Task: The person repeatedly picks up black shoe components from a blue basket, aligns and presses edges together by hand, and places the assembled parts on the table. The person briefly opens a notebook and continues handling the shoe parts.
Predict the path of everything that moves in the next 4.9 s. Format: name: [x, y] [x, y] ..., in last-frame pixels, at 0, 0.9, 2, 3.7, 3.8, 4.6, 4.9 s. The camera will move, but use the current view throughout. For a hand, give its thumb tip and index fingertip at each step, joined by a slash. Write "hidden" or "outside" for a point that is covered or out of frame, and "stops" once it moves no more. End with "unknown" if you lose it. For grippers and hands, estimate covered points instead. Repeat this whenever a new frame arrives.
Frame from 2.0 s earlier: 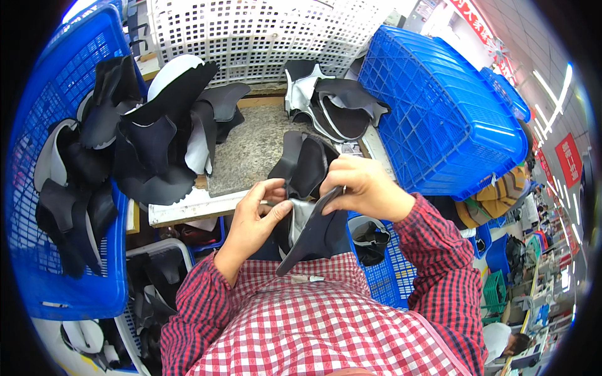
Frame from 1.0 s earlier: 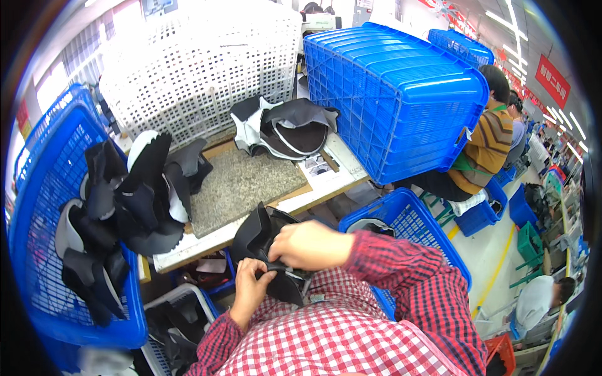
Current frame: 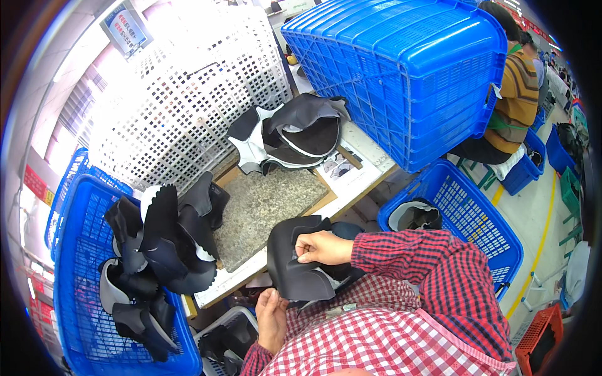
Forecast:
black shoe upper with gray lining: [306, 260] [301, 251] [309, 261] [313, 275] [311, 277] [291, 291] [287, 292]
left hand: [272, 293]/[278, 288] [297, 273]/[288, 259] [287, 280]/[287, 270] [297, 305]/[297, 301] [284, 302]/[287, 299] [292, 303]/[286, 295] [291, 324]/[287, 312]
right hand: [299, 262]/[301, 255] [306, 278]/[322, 266] [347, 202]/[347, 214] [335, 263]/[328, 245] [338, 266]/[329, 247] [340, 285]/[328, 280] [340, 289]/[319, 288]

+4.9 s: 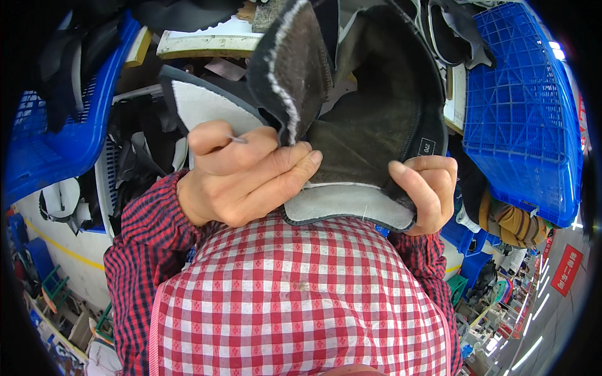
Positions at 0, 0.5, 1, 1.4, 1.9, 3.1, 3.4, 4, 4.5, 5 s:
black shoe upper with gray lining: [329, 122] [339, 128] [336, 125] [339, 120] [341, 120] [313, 125] [319, 132] [323, 129] stops
left hand: [291, 172]/[305, 152] [290, 178]/[312, 161] [332, 148]/[335, 137] [330, 149]/[350, 127] [307, 128]/[293, 75] [288, 166]/[300, 164] [307, 120]/[313, 116] [311, 120]/[319, 116] [310, 119]/[317, 118] [309, 121]/[317, 121]
right hand: [385, 183]/[387, 166] [363, 175]/[371, 169] [337, 154]/[343, 142] [335, 153]/[338, 142] [346, 138]/[352, 132] [322, 134]/[319, 125] [329, 144]/[326, 132] [336, 138]/[339, 126] [333, 130]/[343, 121] [331, 132]/[343, 123]

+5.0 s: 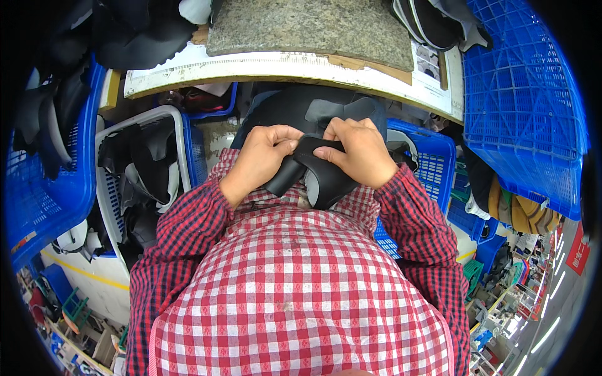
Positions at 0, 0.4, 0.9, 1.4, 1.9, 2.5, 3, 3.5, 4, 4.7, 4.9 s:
black shoe upper with gray lining: [312, 146] [313, 145] [313, 146] [314, 147] [311, 152] [314, 151] [307, 148] [302, 139] [309, 141] stops
left hand: [295, 143]/[303, 141] [296, 145]/[303, 141] [300, 150]/[298, 147] [312, 132]/[311, 136] [320, 129]/[323, 133] [326, 124]/[327, 128] [306, 138]/[306, 137] [291, 124]/[290, 130] [286, 146]/[289, 137] [285, 142]/[287, 131] [287, 141]/[287, 131]
right hand: [319, 153]/[332, 141] [317, 152]/[330, 140] [332, 148]/[345, 129] [339, 162]/[342, 140] [335, 159]/[341, 140] [339, 153]/[352, 142] [329, 159]/[333, 131] [323, 154]/[324, 127] [336, 150]/[348, 116] [348, 150]/[358, 131] [346, 148]/[355, 130]

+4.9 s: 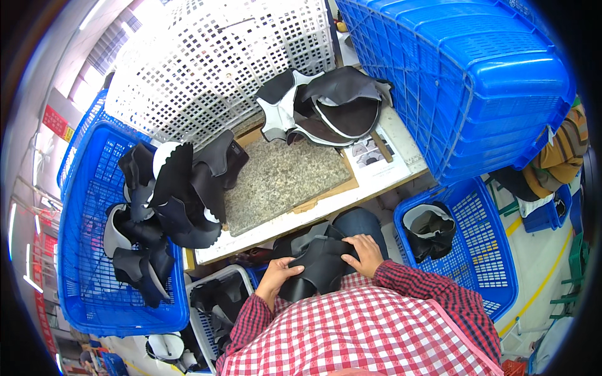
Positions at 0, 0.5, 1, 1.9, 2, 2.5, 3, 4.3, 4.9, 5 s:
black shoe upper with gray lining: [315, 263] [316, 262] [316, 262] [308, 269] [305, 269] [303, 273] [306, 272] [309, 266] stops
left hand: [303, 269]/[303, 262] [303, 269]/[304, 262] [303, 270]/[303, 262] [297, 268]/[300, 270] [297, 264]/[300, 268] [304, 260]/[305, 263] [311, 250]/[309, 255] [300, 264]/[303, 263] stops
right hand: [343, 257]/[346, 241] [341, 256]/[344, 240] [341, 256]/[345, 240] [330, 271]/[326, 251] [328, 270]/[323, 252] [321, 272]/[323, 263] [313, 275]/[316, 275] [314, 265]/[318, 257] stops

